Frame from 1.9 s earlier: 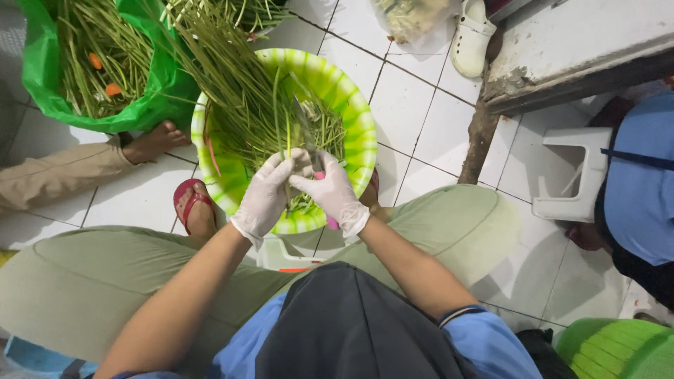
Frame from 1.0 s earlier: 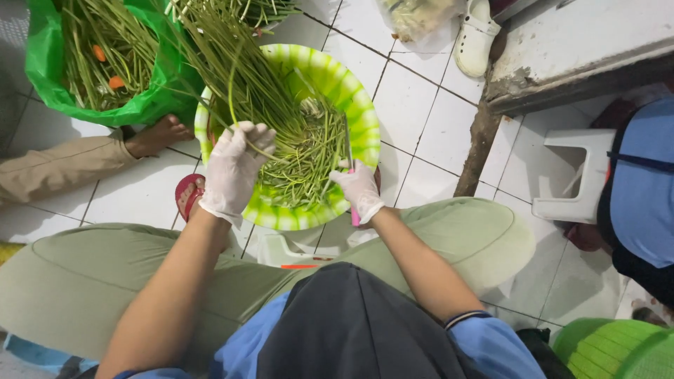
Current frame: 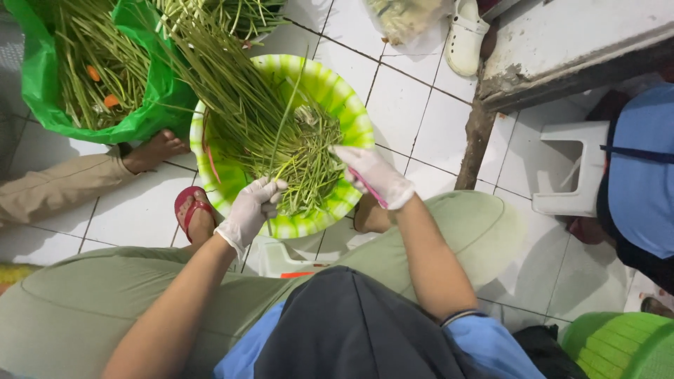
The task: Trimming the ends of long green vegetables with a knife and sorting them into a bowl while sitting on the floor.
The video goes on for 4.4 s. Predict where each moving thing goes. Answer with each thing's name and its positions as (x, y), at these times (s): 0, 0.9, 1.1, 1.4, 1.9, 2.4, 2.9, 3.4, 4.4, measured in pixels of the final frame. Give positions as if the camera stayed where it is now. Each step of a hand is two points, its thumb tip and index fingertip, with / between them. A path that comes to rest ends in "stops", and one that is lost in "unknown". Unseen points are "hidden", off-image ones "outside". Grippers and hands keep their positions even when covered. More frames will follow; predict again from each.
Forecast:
pink-handled knife: (352, 172) (331, 157) (331, 152) (340, 146) (343, 138) (330, 171) (323, 160) (324, 155) (353, 135)
long green stalk: hidden hidden hidden hidden hidden (226, 99) (233, 118) (228, 122) (287, 169)
left hand: (277, 183)/(287, 183) (243, 99)/(233, 98) (223, 16)/(218, 17) (281, 98)/(279, 96) (285, 127)/(292, 126) (293, 168)/(293, 180) (293, 179)/(294, 154) (276, 163)/(274, 157) (283, 190)/(289, 186)
right hand: (336, 150)/(331, 149) (326, 158)/(331, 159) (329, 154)/(334, 157) (340, 146)/(343, 158) (341, 138)/(346, 148) (306, 184)/(304, 174) (306, 188)/(308, 181) (301, 168)/(304, 169) (359, 120)/(338, 130)

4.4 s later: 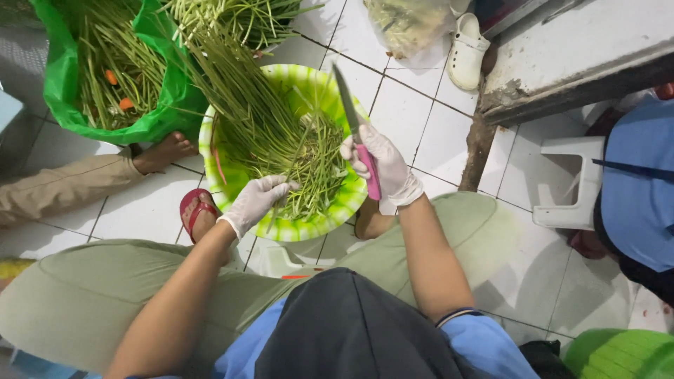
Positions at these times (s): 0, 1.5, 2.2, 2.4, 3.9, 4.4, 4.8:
pink-handled knife: (356, 134) (338, 157) (339, 143) (336, 138) (311, 160) (326, 158) (322, 168)
long green stalk: hidden hidden hidden hidden (231, 133) (247, 109) (246, 109)
left hand: (288, 188)/(294, 185) (290, 149)/(293, 152) (263, 136)/(265, 139) (261, 135)/(263, 139) (284, 153)/(283, 137) (284, 144)/(286, 136) (281, 142)/(283, 133)
right hand: (362, 119)/(342, 129) (330, 151)/(349, 162) (329, 139)/(342, 148) (328, 139)/(336, 148) (294, 178)/(300, 171) (306, 168)/(310, 170) (296, 173)/(299, 164)

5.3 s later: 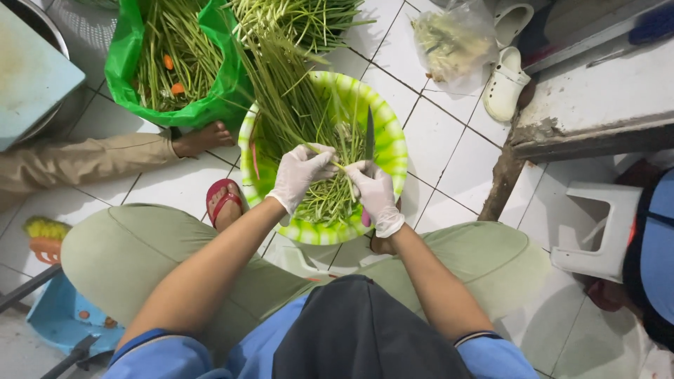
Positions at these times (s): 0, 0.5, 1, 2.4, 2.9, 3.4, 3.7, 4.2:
pink-handled knife: (369, 163) (385, 164) (369, 183) (370, 192) (393, 151) (401, 139) (381, 174) (374, 161)
long green stalk: (293, 137) (281, 125) (305, 126) (299, 106) (331, 167) (331, 176) (291, 138) hidden
left hand: (333, 155)/(333, 149) (294, 123)/(294, 119) (317, 137)/(320, 133) (307, 135)/(312, 129) (321, 184)/(326, 179) (322, 196)/(319, 192) (292, 147)/(293, 142) unknown
right hand: (347, 166)/(349, 169) (360, 161)/(361, 164) (343, 178)/(349, 175) (353, 193)/(371, 198) (399, 141)/(388, 135) (395, 147)/(402, 139) (370, 182)/(381, 165) (372, 164)/(372, 151)

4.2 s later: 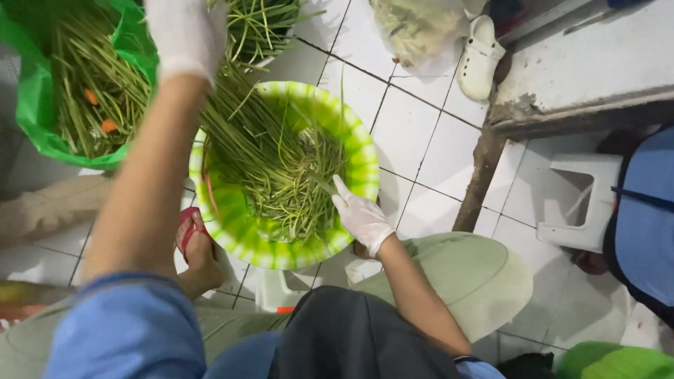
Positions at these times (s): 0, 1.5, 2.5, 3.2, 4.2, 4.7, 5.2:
pink-handled knife: (335, 192) (309, 211) (330, 214) (353, 180) (313, 206) (338, 198) (340, 216)
long green stalk: hidden (232, 148) (241, 138) (196, 162) (205, 141) (224, 160) (302, 168)
right hand: (333, 198)/(333, 177) (292, 228)/(298, 210) (303, 220)/(303, 210) (324, 182)/(334, 180) (299, 224)/(300, 221) (315, 202)/(318, 196) (339, 193)/(333, 161)

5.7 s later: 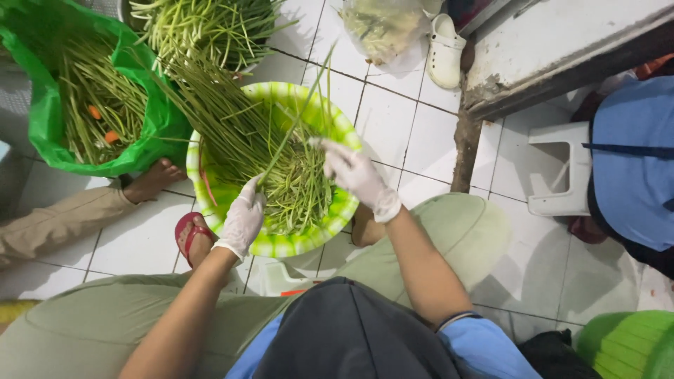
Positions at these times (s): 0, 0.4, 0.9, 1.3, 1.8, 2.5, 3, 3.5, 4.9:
pink-handled knife: (329, 155) (293, 169) (359, 141) (368, 142) (392, 118) (316, 164) (327, 179) (333, 157) (316, 171)
long green stalk: (290, 132) (316, 124) (310, 141) (319, 154) (300, 178) hidden hidden hidden hidden
left hand: (261, 197)/(265, 177) (270, 195)/(275, 171) (257, 204)/(266, 183) (243, 206)/(256, 191) (213, 198)/(207, 195) (201, 41)/(199, 23) (280, 165)/(286, 155) (263, 160)/(267, 161) (281, 181)/(275, 173)
right hand: (328, 153)/(320, 136) (297, 179)/(289, 154) (364, 134)/(356, 116) (370, 124)/(362, 119) (378, 119)/(383, 123) (310, 159)/(319, 168) (312, 173)/(327, 180) (312, 157)/(321, 164) (290, 182)/(291, 174)

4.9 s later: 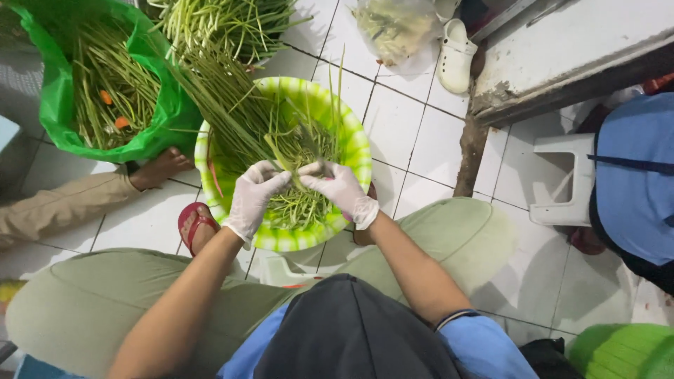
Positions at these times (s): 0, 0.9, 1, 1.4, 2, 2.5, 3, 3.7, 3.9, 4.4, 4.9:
pink-handled knife: (324, 168) (339, 164) (337, 161) (326, 141) (345, 162) (338, 145) (336, 147) (332, 150) (331, 146) (338, 156) (315, 154)
long green stalk: (240, 128) (251, 148) (254, 139) (279, 136) (304, 166) (294, 200) (226, 102) hidden hidden hidden hidden
long green stalk: hidden hidden hidden hidden hidden hidden hidden hidden hidden (228, 115) (255, 121)
left hand: (289, 176)/(284, 167) (266, 170)/(267, 160) (275, 178)/(277, 168) (282, 203)/(284, 196) (275, 214)/(275, 205) (274, 222)/(273, 215) (227, 128)/(221, 118) (291, 150)/(293, 153) (288, 141)/(288, 143) (269, 148)/(275, 147) (269, 161)/(281, 162)
right hand: (298, 178)/(300, 170) (329, 159)/(330, 162) (336, 148)/(323, 142) (325, 152)/(324, 129) (339, 143)/(336, 123) (332, 151)/(337, 148) (323, 182)/(343, 175) (334, 151)/(331, 146) (332, 150)/(330, 145) (310, 162)/(319, 162) (290, 166)/(294, 153)

